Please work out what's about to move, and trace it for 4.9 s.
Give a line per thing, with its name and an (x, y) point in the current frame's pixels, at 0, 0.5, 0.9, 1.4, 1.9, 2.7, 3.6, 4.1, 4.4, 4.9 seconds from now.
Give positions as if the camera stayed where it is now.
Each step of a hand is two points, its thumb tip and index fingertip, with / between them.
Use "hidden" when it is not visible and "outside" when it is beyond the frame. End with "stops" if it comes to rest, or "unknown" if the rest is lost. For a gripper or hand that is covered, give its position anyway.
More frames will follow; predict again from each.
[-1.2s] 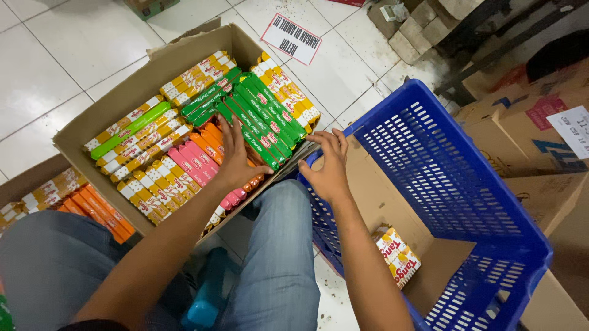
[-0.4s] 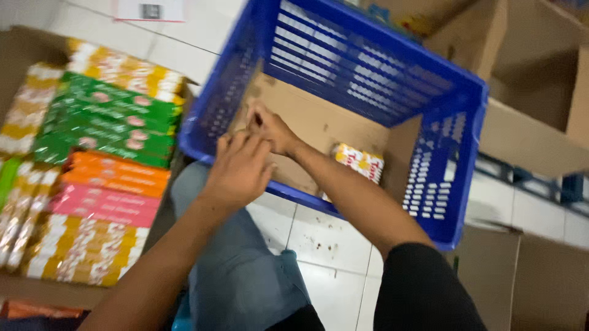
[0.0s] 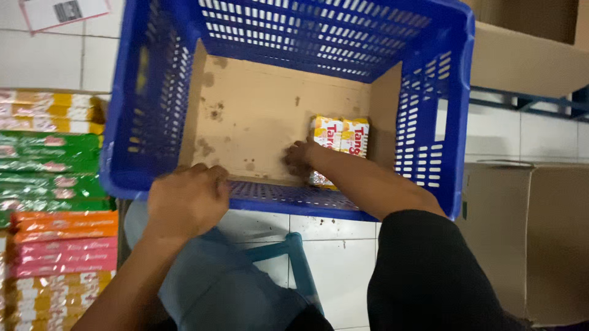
stack of yellow and white Tango wafer packs: (326, 150) (327, 145) (312, 143) (246, 93) outside (35, 238) (33, 223) (39, 219) stops
left hand: (222, 181)/(220, 182) (227, 174)/(224, 179) (223, 176)/(222, 180) (216, 193)/(168, 114) outside (18, 269)/outside (67, 273)/outside (126, 244)/(109, 225) (251, 186)/(248, 186) (252, 179)/(246, 188)
right hand: (298, 169)/(288, 163) (305, 149)/(308, 147) (306, 151)/(297, 145) (225, 117)/(242, 77) outside (60, 207)/(43, 176) (52, 203)/(45, 179) (123, 142)/(100, 131) (284, 155)/(277, 148) (329, 155)/(328, 154)

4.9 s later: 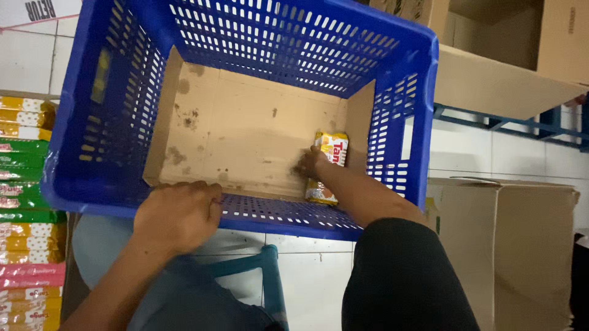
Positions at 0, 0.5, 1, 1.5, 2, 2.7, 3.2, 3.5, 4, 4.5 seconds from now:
stack of yellow and white Tango wafer packs: (329, 165) (331, 163) (246, 142) outside outside outside outside stops
left hand: (212, 202)/(207, 210) (215, 197)/(210, 207) (210, 207)/(209, 180) outside outside outside outside outside outside outside
right hand: (305, 173)/(305, 171) (306, 158)/(307, 156) (254, 153)/(260, 123) (7, 286)/outside (1, 270)/outside outside outside outside outside outside

